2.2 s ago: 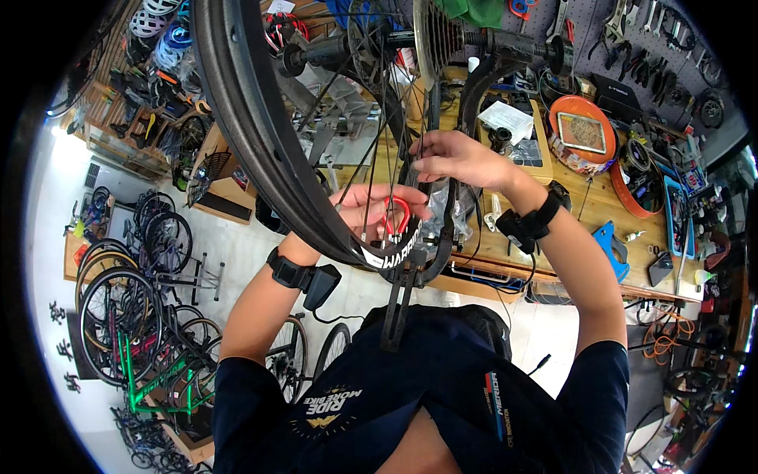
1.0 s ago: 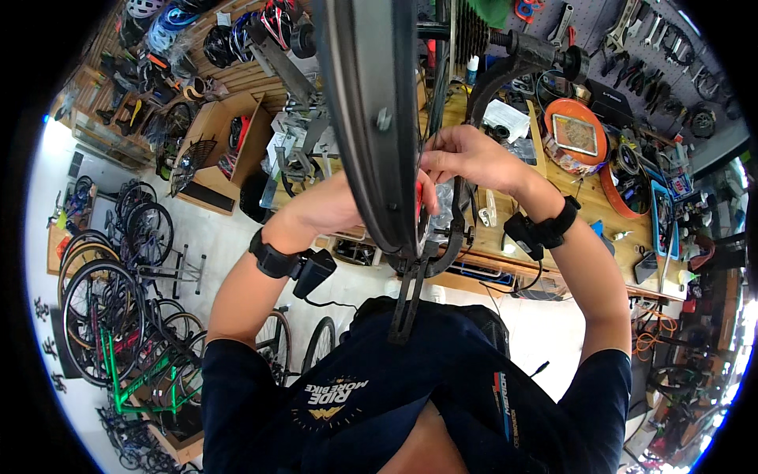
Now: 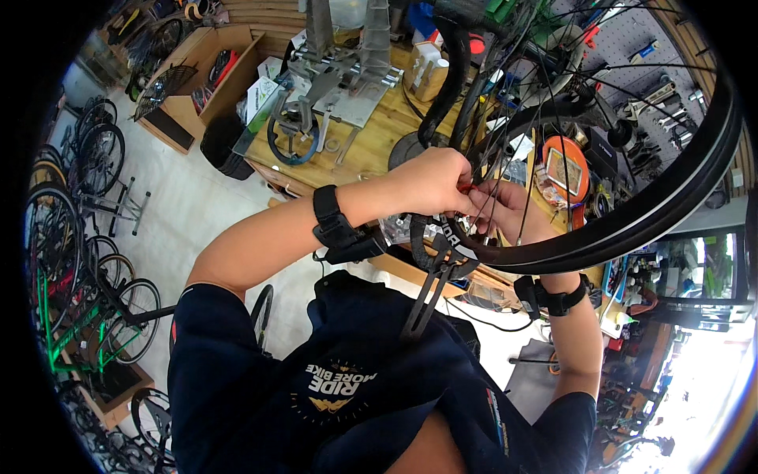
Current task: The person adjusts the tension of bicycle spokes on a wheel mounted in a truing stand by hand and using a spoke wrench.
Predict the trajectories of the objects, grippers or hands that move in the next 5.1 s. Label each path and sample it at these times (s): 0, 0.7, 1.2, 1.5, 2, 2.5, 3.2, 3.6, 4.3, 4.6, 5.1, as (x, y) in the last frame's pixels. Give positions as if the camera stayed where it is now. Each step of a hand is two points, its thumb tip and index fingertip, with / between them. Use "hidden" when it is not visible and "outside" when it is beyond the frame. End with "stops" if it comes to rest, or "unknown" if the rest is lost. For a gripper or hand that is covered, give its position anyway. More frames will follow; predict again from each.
red spoke wrench: (467, 190) (489, 202) (476, 217) (479, 218) (474, 208) (472, 207) (468, 220) (469, 205) (470, 218) (529, 221) (509, 227)
black spoked bicycle wheel: (580, 124) (583, 125) (585, 159) (589, 157) (593, 161) (590, 160) (586, 164) (585, 164) (585, 164) (586, 155) (588, 157)
left hand: (472, 216)/(455, 196) (496, 156)/(483, 119) (489, 142)/(481, 120) (497, 179)/(487, 140) (491, 179)/(489, 147) (489, 177)/(483, 142) (484, 207)/(458, 203) (481, 208)/(489, 219) (491, 213)/(481, 209) (556, 196)/(540, 214) (537, 211)/(500, 224)
right hand: (473, 195)/(469, 201) (500, 184)/(501, 197) (493, 202)/(482, 205) (488, 202)/(484, 207) (458, 208)/(478, 206) (466, 207)/(471, 196) (491, 209)/(495, 180) (486, 166)/(481, 174) (490, 163)/(487, 181) (539, 150)/(523, 160) (517, 158)/(506, 175)

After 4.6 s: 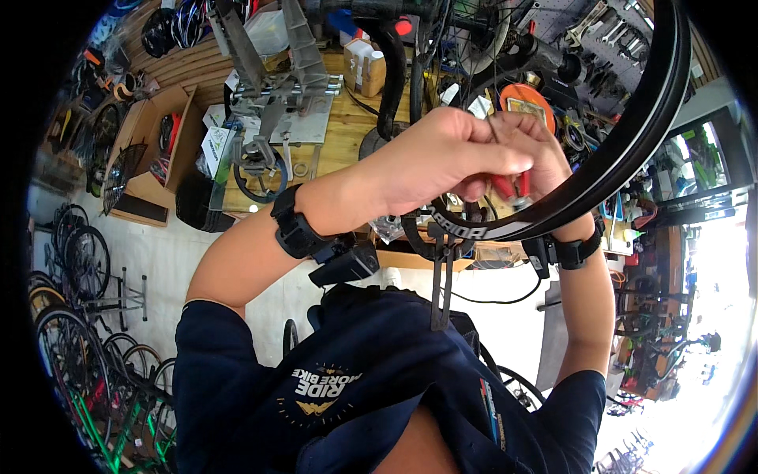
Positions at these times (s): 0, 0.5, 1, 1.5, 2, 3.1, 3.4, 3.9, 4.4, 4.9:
red spoke wrench: (510, 187) (494, 198) (450, 177) (493, 139) (467, 195) (454, 198) (451, 199) (450, 186) (456, 190) (452, 182)
black spoked bicycle wheel: (545, 107) (547, 107) (548, 99) (549, 94) (558, 106) (555, 113) (557, 112) (558, 120) stops
left hand: (528, 157)/(519, 178) (515, 175)/(484, 197) (459, 184)/(439, 190) (463, 132)/(446, 112) (448, 127)/(442, 117) (467, 175)/(453, 175) (466, 175)/(456, 174) (460, 188)/(469, 175) (465, 191)/(468, 186) (467, 197)/(462, 197)
right hand: (498, 116)/(487, 129) (480, 129)/(475, 147) (457, 180)/(454, 179) (494, 138)/(493, 139) (474, 181)/(467, 174) (441, 201)/(447, 205) (458, 197)/(459, 196) (452, 199)/(454, 202) (458, 207)/(459, 212) (480, 187)/(475, 186)

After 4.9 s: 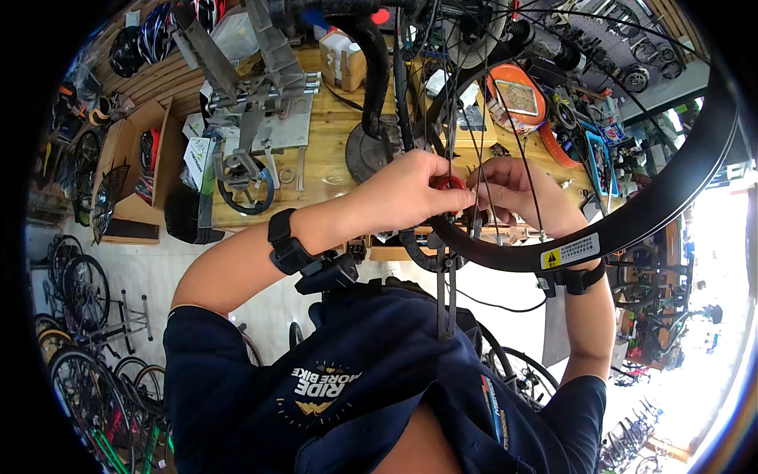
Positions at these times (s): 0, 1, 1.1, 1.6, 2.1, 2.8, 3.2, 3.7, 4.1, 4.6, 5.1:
red spoke wrench: (448, 187) (471, 206) (473, 206) (477, 205) (463, 190) (525, 173) (576, 95) (605, 39) (561, 69) (498, 213) (534, 278)
black spoked bicycle wheel: (557, 121) (556, 119) (553, 120) (554, 122) (539, 114) (563, 159) (539, 143) (472, 109) (417, 90) (465, 82) (519, 70)
left hand: (465, 203)/(459, 202) (471, 204)/(495, 199) (470, 200)/(499, 200) (499, 209)/(491, 203) (458, 193)/(442, 184) (547, 100)/(544, 152) outside/(589, 29) (485, 179)/(488, 169) (463, 206)/(455, 185) (456, 216)/(442, 205) (447, 204)/(432, 191)
right hand: (479, 191)/(472, 188) (489, 177)/(480, 173) (472, 175)/(463, 163) (466, 174)/(457, 163) (477, 183)/(467, 177) (552, 147)/(534, 163) unknown

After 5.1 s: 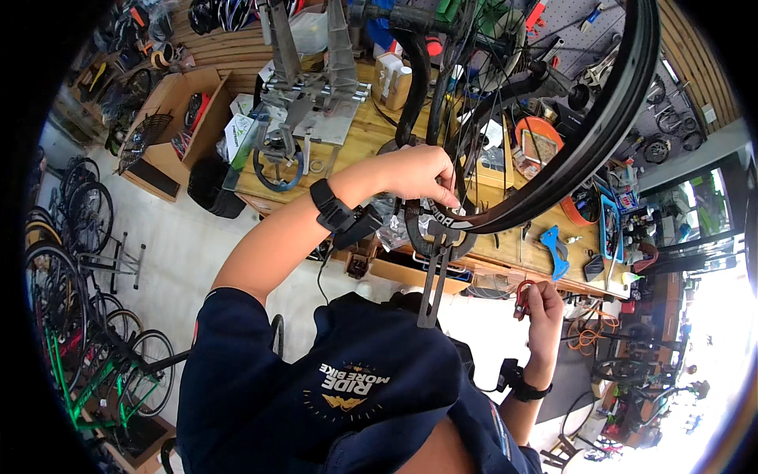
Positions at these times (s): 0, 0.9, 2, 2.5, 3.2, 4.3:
red spoke wrench: (522, 297) (500, 310) (525, 219) (462, 192) (453, 186) (450, 186)
black spoked bicycle wheel: (533, 101) (543, 108) (545, 117) (547, 115) (550, 114) (549, 104)
left hand: (453, 206)/(442, 194) (490, 113)/(463, 97) (464, 161)/(466, 129) unknown
right hand: (533, 284)/(526, 297) (508, 298)/(503, 309) (526, 220)/(521, 216) (468, 190)/(457, 179) (443, 198)/(445, 180) (446, 193)/(444, 192)

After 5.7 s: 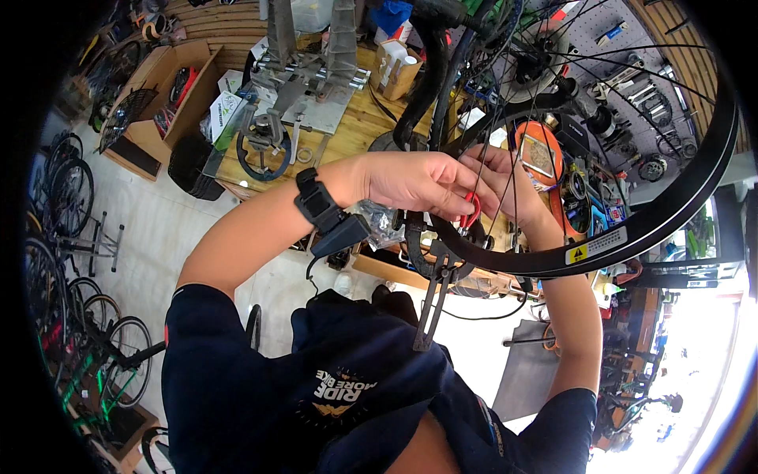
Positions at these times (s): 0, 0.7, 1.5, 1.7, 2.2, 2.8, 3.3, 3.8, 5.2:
red spoke wrench: (470, 211) (468, 203) (484, 179) (503, 167) (518, 213) (504, 214) (502, 224) (496, 221) (462, 199)
left hand: (476, 212)/(495, 212) (472, 207)/(462, 190) (493, 123)/(480, 138) (496, 141)/(472, 147) (557, 134)/(511, 178) (509, 176)/(480, 159) (469, 166)/(463, 120) (497, 156)/(471, 135) (475, 169)/(468, 133)
right hand: (466, 161)/(461, 164) (474, 175)/(471, 181) (494, 169)/(488, 166) (507, 164)/(502, 161) (519, 207)/(515, 202) (508, 208)/(503, 206) (504, 218)/(502, 211) (501, 213)/(498, 206) (460, 204)/(457, 196)

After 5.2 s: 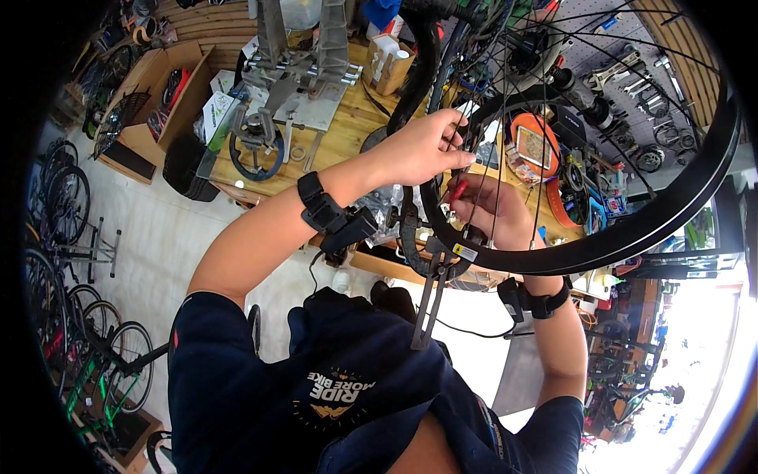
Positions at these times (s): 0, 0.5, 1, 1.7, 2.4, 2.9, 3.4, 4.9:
red spoke wrench: (457, 193) (455, 196) (457, 205) (461, 207) (455, 186) (451, 186) (447, 186) (444, 186)
black spoked bicycle wheel: (568, 124) (569, 129) (561, 139) (559, 136) (557, 129) (545, 113) (538, 107) (533, 110)
left hand: (470, 162)/(463, 125) (471, 161)/(462, 126) (471, 191)/(438, 187) (473, 196)/(479, 202) (467, 202)/(449, 193) (462, 200)/(435, 194) (461, 195)/(453, 188) (459, 195)/(451, 187)
right hand: (455, 198)/(453, 191) (448, 204)/(443, 190) (453, 206)/(451, 194) (469, 143)/(459, 144) (467, 145)/(457, 145) (477, 169)/(466, 163) (465, 198)/(462, 192) (463, 197)/(466, 194)

